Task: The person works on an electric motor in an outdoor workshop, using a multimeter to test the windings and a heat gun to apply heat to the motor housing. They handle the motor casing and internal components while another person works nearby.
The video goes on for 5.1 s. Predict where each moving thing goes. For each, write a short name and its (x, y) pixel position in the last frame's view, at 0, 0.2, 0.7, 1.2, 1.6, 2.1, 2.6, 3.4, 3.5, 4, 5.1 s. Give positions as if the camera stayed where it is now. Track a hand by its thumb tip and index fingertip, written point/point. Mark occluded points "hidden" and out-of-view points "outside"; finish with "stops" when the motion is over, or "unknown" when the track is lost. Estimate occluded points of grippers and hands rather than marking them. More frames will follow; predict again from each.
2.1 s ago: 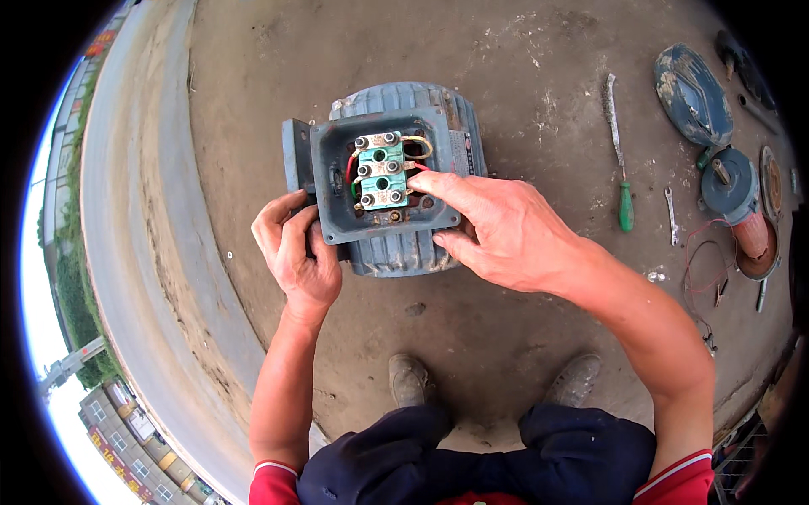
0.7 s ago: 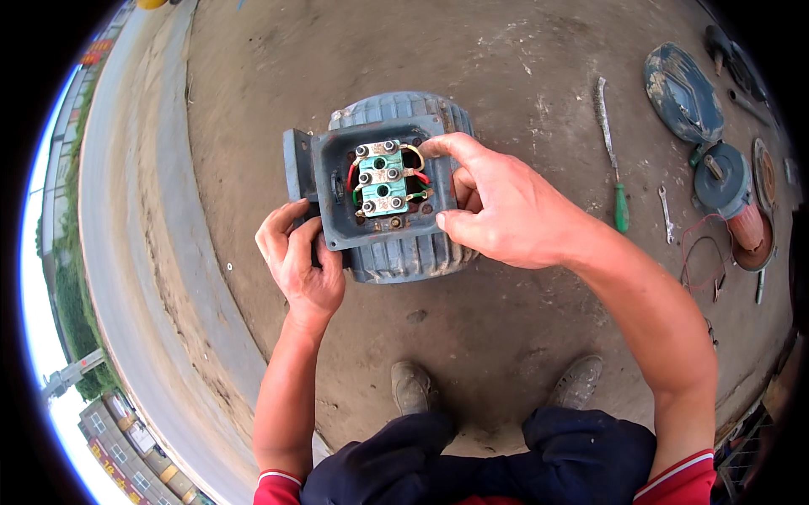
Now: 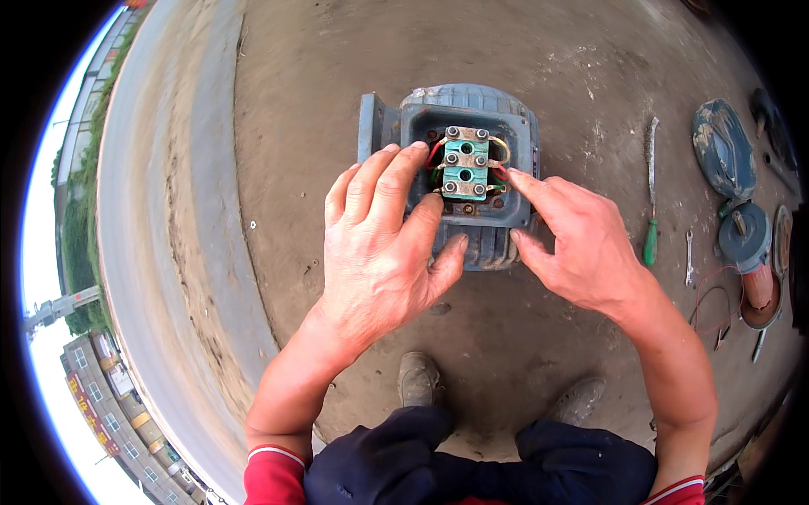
blue-grey motor housing with windings: (461, 177) (465, 178) (487, 193) (478, 187) (470, 184) (481, 187) (539, 201) (470, 168) (464, 167) (464, 126) (433, 101)
left hand: (442, 244)/(436, 197) (434, 235)/(436, 195) (406, 173)/(448, 112) (407, 179)/(416, 138) (410, 176)/(424, 143) (423, 188)/(421, 162) (508, 326)/(538, 291) (472, 245)/(517, 235) (477, 243)/(522, 233) (482, 81)/(500, 28) outside
right hand: (525, 239)/(516, 176) (523, 248)/(516, 177) (513, 248)/(511, 173) (511, 253)/(509, 169) (523, 243)/(516, 167) (515, 244)/(505, 174) (508, 322)/(496, 287) (503, 250)/(535, 195) (500, 243)/(532, 185) (538, 110)/(533, 61) (513, 62)/(485, 26)

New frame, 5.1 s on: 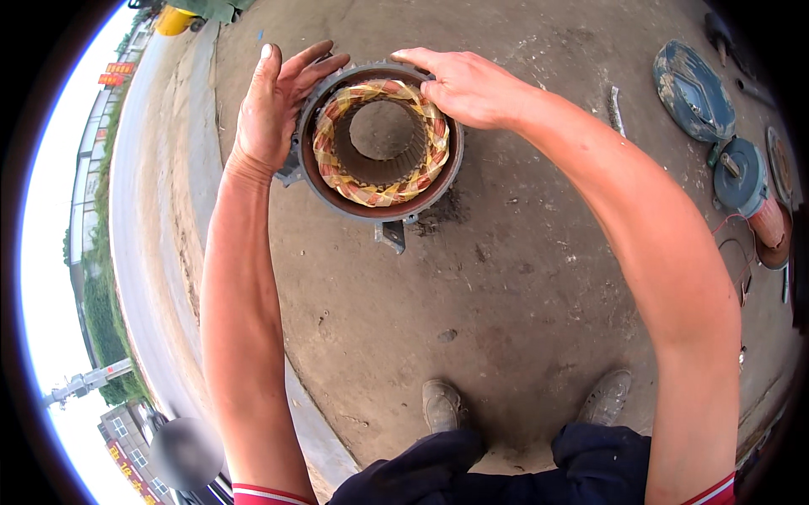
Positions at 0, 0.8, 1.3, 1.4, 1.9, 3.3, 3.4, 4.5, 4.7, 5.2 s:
left hand: (269, 45)/(330, 48) (261, 46)/(328, 39) (256, 52)/(325, 39) (256, 52)/(324, 40) (274, 58)/(320, 52) (345, 126)/(338, 63) (344, 127)/(338, 63) (341, 114)/(331, 61) (345, 113)/(335, 57) (297, 56)/(324, 43)
right hand: (432, 83)/(400, 57) (438, 84)/(410, 58) (444, 83)/(414, 54) (443, 82)/(410, 53) (442, 122)/(415, 60) (446, 123)/(427, 77) (445, 123)/(426, 77) (434, 107)/(427, 72) (438, 108)/(426, 73) (448, 101)/(435, 63)

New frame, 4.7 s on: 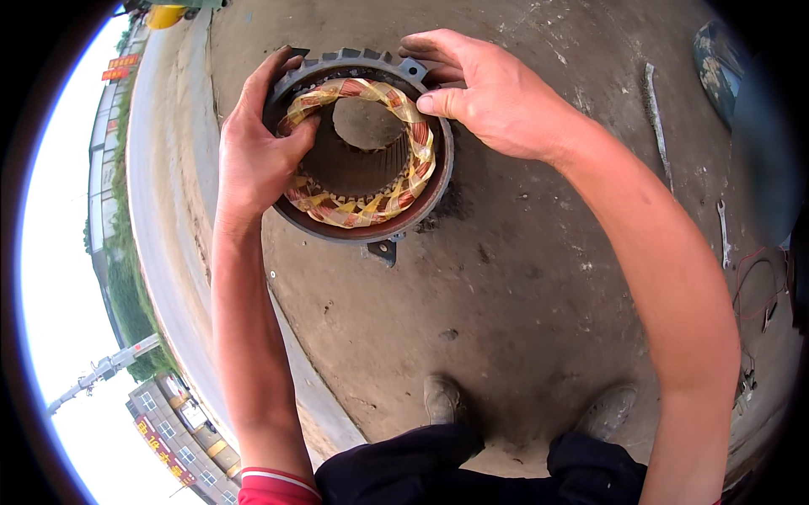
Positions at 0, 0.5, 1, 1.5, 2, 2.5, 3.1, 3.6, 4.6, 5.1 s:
blue-grey motor housing with windings: (359, 149) (367, 141) (395, 142) (435, 163) (461, 145) (422, 189) stops
left hand: (312, 115)/(290, 51) (218, 83)/(270, 40) (342, 122)/(322, 54) (515, 205)/(548, 153) (562, 245)/(583, 183) (665, 464)/(731, 443) unknown
right hand: (423, 99)/(409, 52) (435, 91)/(418, 39) (472, 106)/(472, 56) (568, 385)/(567, 356) unknown

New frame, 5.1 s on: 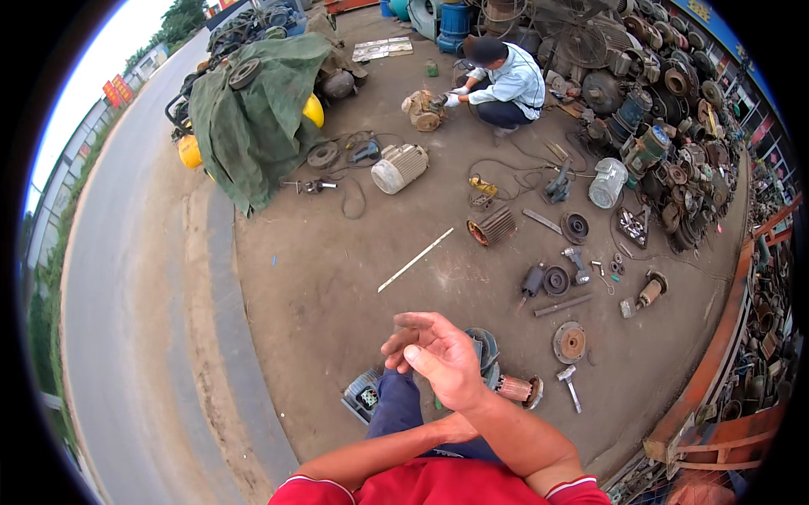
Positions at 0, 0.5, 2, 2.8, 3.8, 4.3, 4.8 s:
blue corded heat gun: (367, 151) (367, 151) (367, 151) (367, 151) (313, 133) (298, 130) (281, 97)
left hand: (498, 422)/(507, 408) (434, 305)/(447, 298) (299, 189)/(298, 196) (304, 235)/(301, 244) (286, 197)/(283, 208) (308, 134)/(319, 147) (263, 107)/(266, 116)
right hand: (408, 350)/(396, 319) (312, 193)/(311, 185) (292, 139)/(298, 143) (357, 168)/(359, 166) (318, 136)/(322, 141) (296, 151)/(300, 147) (282, 118)/(279, 126)

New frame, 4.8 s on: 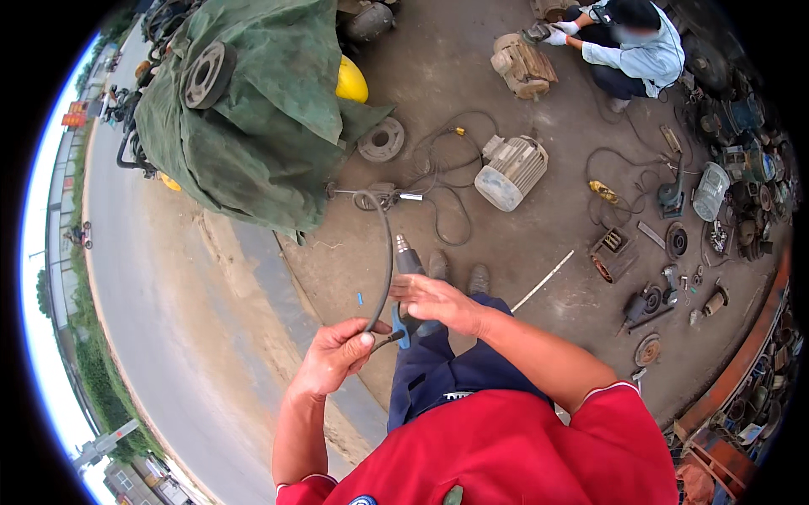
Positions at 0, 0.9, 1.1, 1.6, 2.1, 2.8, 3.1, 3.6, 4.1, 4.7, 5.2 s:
blue corded heat gun: (407, 293) (253, 413) (271, 388) (456, 342) (491, 374) (477, 303) (523, 276) (614, 252) (652, 312) (619, 338) (616, 315)
left hand: (372, 333)/(384, 334) (225, 358)/(233, 364) (239, 352)/(246, 358) (441, 374)/(440, 367) (437, 308)/(427, 316) (246, 197)/(249, 206) (346, 203)/(345, 215) (457, 239)/(461, 250) (561, 356)/(565, 363) (600, 400)/(606, 402) (620, 398)/(627, 396)
right hand: (412, 307)/(391, 284) (371, 314)/(364, 316) (393, 343)/(387, 347) (492, 343)/(487, 348) (611, 364)/(608, 371) (667, 407)/(664, 410) (695, 386)/(693, 386) (715, 312)/(712, 309) (709, 266)/(705, 261) (660, 211)/(659, 206) (621, 192)/(622, 187)

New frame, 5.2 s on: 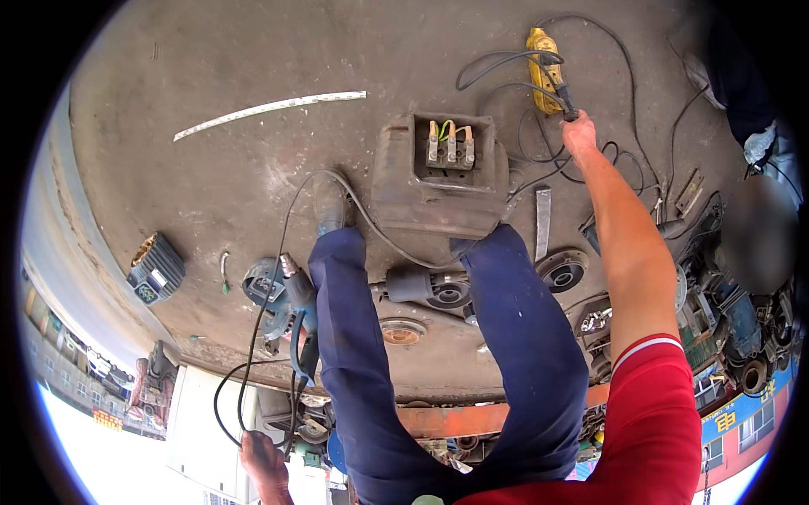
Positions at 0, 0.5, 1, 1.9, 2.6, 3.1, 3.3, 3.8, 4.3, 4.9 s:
blue corded heat gun: (301, 309) (301, 325) (299, 316) (294, 305) (275, 288) (280, 282) (283, 281) (278, 282) (275, 279) (276, 270)
left hand: (244, 433)/(256, 441) (248, 431)/(260, 437) (249, 417)/(261, 424) (248, 419)/(260, 425) (227, 415)/(238, 424) (228, 415)/(241, 420) (229, 411)/(242, 415) (227, 411)/(238, 415) (223, 405)/(236, 411) (221, 403)/(233, 409)
right hand: (559, 118)/(566, 117) (536, 142)/(548, 138) (546, 140)/(549, 137) (557, 82)/(561, 89) (557, 81)/(555, 89) (558, 84)/(551, 89) (558, 87)/(554, 93) (561, 93)/(560, 104) (564, 107)/(570, 111) (551, 103)/(560, 103)

